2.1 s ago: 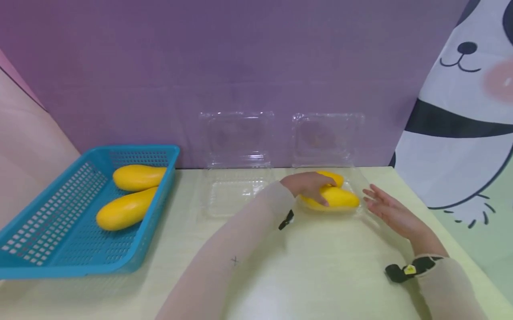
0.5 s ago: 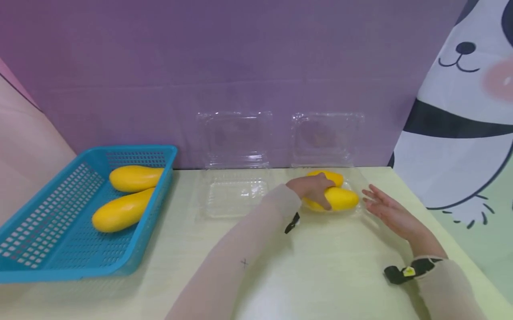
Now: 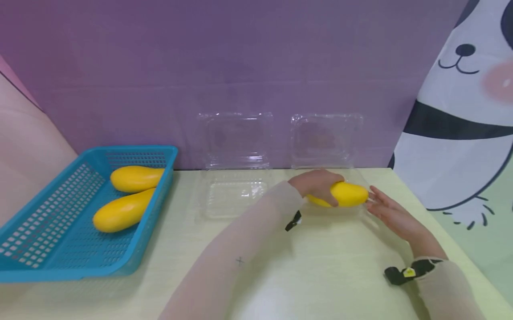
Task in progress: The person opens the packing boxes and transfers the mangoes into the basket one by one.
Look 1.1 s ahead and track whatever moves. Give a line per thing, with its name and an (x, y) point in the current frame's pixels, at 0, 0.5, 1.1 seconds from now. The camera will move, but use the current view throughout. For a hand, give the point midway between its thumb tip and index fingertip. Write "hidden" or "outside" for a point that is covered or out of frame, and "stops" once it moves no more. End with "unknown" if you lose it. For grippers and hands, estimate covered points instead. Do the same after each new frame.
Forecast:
long yellow mango: (339, 195) (325, 183) (297, 172)
left hand: (342, 195) (324, 184) (299, 175)

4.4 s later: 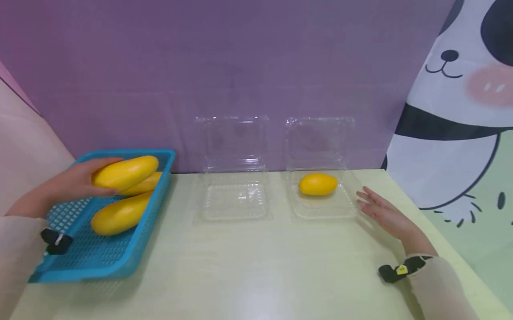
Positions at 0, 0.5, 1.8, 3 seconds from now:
long yellow mango: (126, 173) (126, 181) (130, 185) (128, 190)
left hand: (123, 176) (123, 182) (132, 186) (164, 168)

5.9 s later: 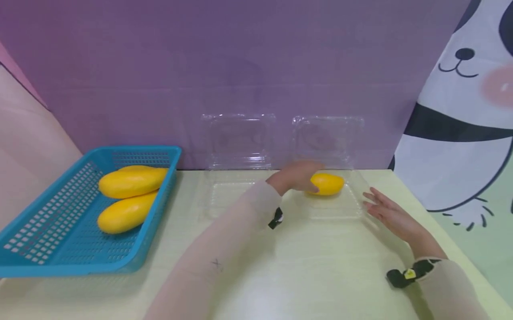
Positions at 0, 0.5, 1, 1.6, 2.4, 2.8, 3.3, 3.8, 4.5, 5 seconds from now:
small yellow mango: (325, 184) (326, 184) (326, 184) (327, 184) (327, 184) (324, 180) (322, 174) (311, 176) (288, 182) (262, 185)
left hand: (323, 180) (327, 183) (331, 185) (328, 184) (327, 184) (324, 181) (322, 174) (312, 177) (288, 183) (262, 186)

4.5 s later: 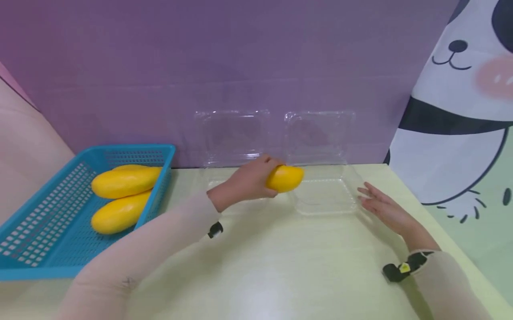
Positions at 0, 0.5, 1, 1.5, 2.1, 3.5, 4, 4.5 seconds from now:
small yellow mango: (283, 179) (257, 183) (230, 193) (203, 201) (170, 202) (111, 216) (118, 228) (115, 241)
left hand: (283, 180) (256, 184) (230, 194) (205, 202) (173, 204) (116, 218) (120, 228) (123, 238)

